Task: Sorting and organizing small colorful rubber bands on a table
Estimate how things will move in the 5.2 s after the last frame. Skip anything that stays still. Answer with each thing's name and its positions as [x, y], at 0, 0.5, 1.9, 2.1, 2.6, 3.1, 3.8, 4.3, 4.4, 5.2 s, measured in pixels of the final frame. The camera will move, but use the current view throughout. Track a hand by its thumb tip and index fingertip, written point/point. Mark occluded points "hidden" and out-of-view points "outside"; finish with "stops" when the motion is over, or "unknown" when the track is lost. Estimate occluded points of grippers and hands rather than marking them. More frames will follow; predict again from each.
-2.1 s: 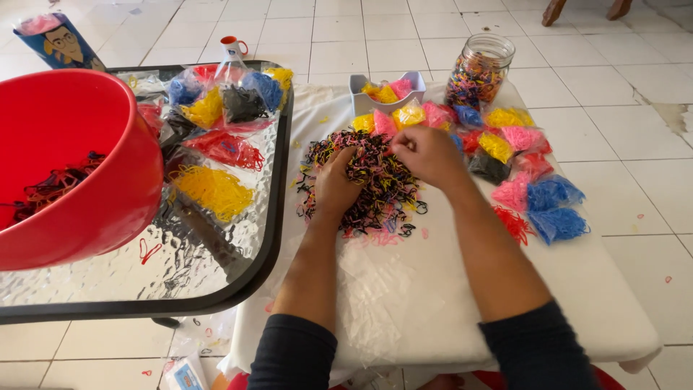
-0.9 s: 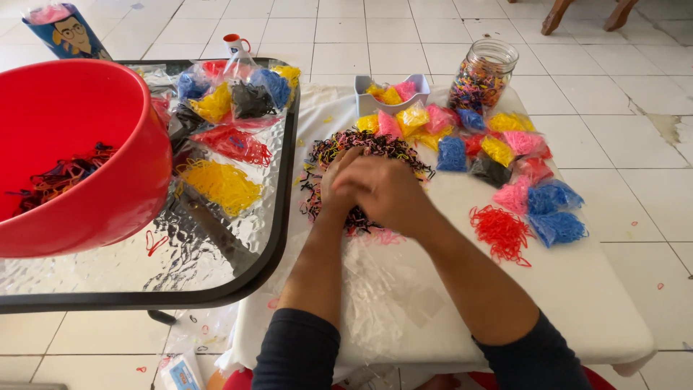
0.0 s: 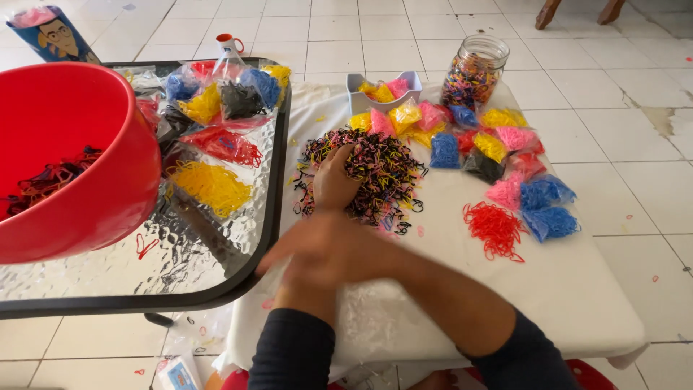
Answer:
left hand: [365, 172]/[354, 146] [366, 170]/[358, 149] [359, 147]/[358, 149] [362, 150]/[357, 150] [388, 162]/[383, 162] [373, 155]/[372, 153] [346, 145]/[325, 140] [360, 167]/[342, 135] [356, 163]/[339, 135] [362, 179]/[350, 145]
right hand: [292, 272]/[268, 269] [361, 161]/[357, 149] [385, 146]/[377, 137] [410, 146]/[400, 144] [409, 174]/[401, 152] [457, 190]/[455, 188] [405, 158]/[404, 147] [365, 161]/[359, 141] [370, 161]/[361, 145] [394, 148]/[387, 140]

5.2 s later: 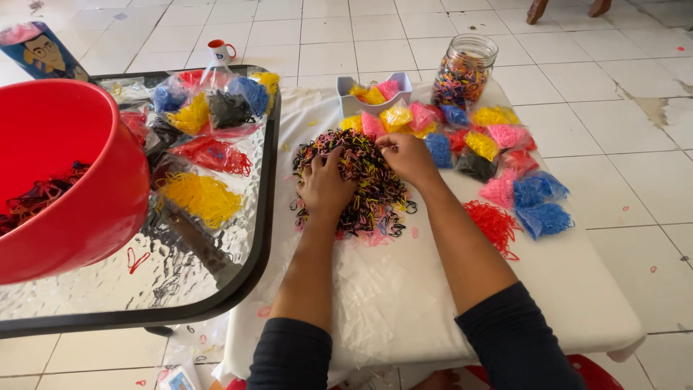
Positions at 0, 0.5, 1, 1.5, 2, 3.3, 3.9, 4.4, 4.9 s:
left hand: [353, 183]/[340, 150] [344, 166]/[332, 150] [345, 170]/[336, 149] [348, 170]/[340, 149] [351, 171]/[345, 150] [399, 210]/[395, 174] [368, 180]/[373, 165] [366, 177]/[359, 152] [362, 184]/[345, 155]
right hand: [384, 151]/[376, 143] [370, 161]/[363, 152] [349, 171]/[349, 156] [375, 150]/[365, 147] [370, 157]/[361, 154] [463, 213]/[465, 212] [415, 228]/[412, 224] [392, 157]/[390, 154] [377, 169]/[373, 166]

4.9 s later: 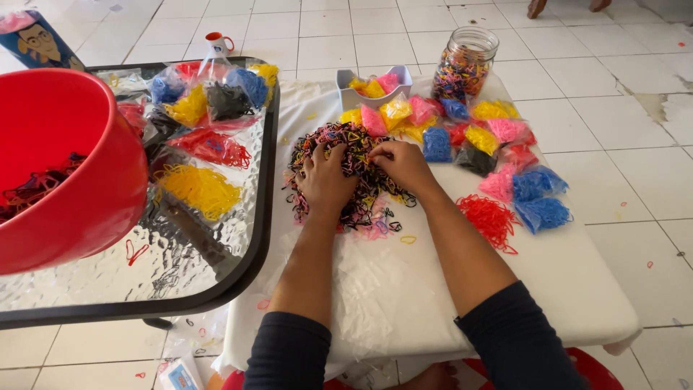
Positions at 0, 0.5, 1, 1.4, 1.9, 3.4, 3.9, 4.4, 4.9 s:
left hand: [359, 176]/[343, 147] [353, 174]/[342, 151] [351, 176]/[342, 153] [352, 175]/[341, 153] [352, 173]/[343, 151] [321, 147]/[311, 139] [363, 160]/[324, 135] [345, 166]/[330, 151] [346, 163]/[334, 152]
right hand: [375, 161]/[370, 158] [376, 156]/[374, 151] [385, 152]/[381, 139] [388, 166]/[384, 167] [384, 152]/[380, 150] [410, 215]/[402, 207] [374, 205]/[367, 202] [379, 203]/[366, 199] [364, 132]/[356, 128]

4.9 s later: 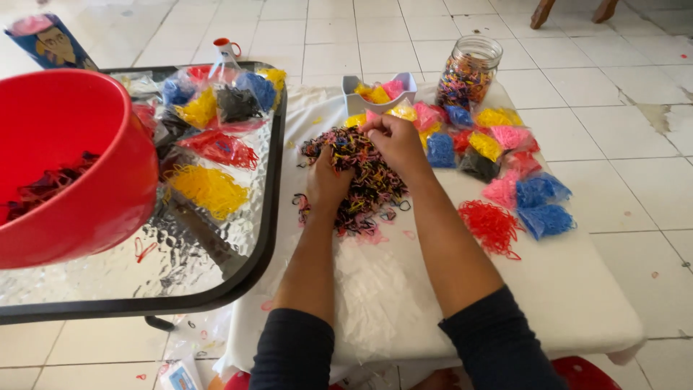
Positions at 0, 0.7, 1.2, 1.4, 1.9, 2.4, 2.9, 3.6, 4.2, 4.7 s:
right hand: [371, 137]/[364, 133] [375, 148]/[371, 145] [381, 147]/[378, 136] [370, 150]/[369, 146] [371, 146]/[369, 141] [373, 158]/[371, 148] [458, 192]/[457, 192] [371, 168]/[368, 162] [355, 167]/[356, 162] [350, 174]/[347, 172]

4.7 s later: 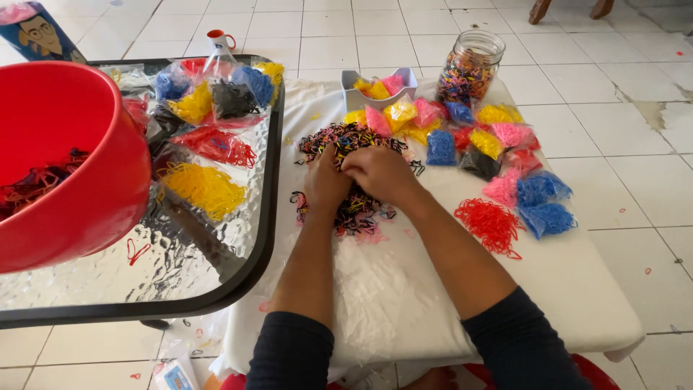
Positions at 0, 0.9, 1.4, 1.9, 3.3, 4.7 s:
pile of mixed-color rubber bands: [355, 180] [371, 180] [359, 177] [350, 175] [358, 178] [358, 179]
left hand: [348, 169]/[335, 150] [373, 157]/[349, 129] [382, 186]/[361, 155] [361, 178]/[357, 157] [354, 172]/[348, 144] [349, 170]/[346, 142]
right hand: [348, 172]/[345, 170] [472, 195]/[471, 196] [457, 189]/[452, 189] [382, 158]/[376, 153] [380, 148]/[375, 142] [379, 182]/[377, 184]

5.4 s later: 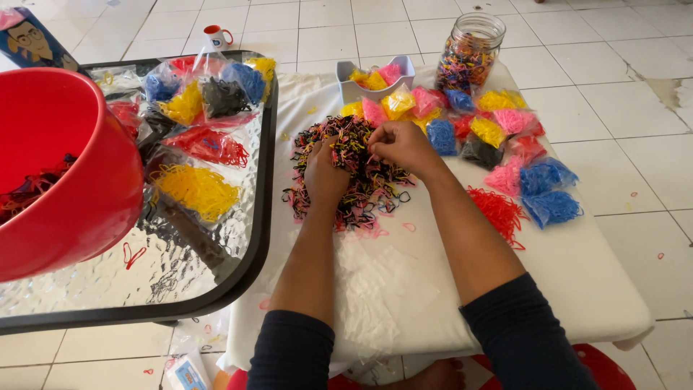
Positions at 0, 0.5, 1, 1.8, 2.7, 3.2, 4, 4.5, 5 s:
left hand: [348, 160]/[338, 139] [376, 157]/[358, 128] [358, 146]/[354, 150] [338, 135]/[336, 141] [304, 135]/[287, 138] [353, 154]/[337, 131] [347, 159]/[346, 157] [345, 158]/[344, 154] [353, 153]/[348, 150]
right hand: [375, 151]/[371, 145] [375, 137]/[375, 128] [368, 138]/[368, 129] [407, 157]/[405, 152] [460, 193]/[457, 192] [405, 192]/[403, 189] [375, 162]/[372, 157] [354, 159]/[350, 154] [358, 146]/[354, 140]

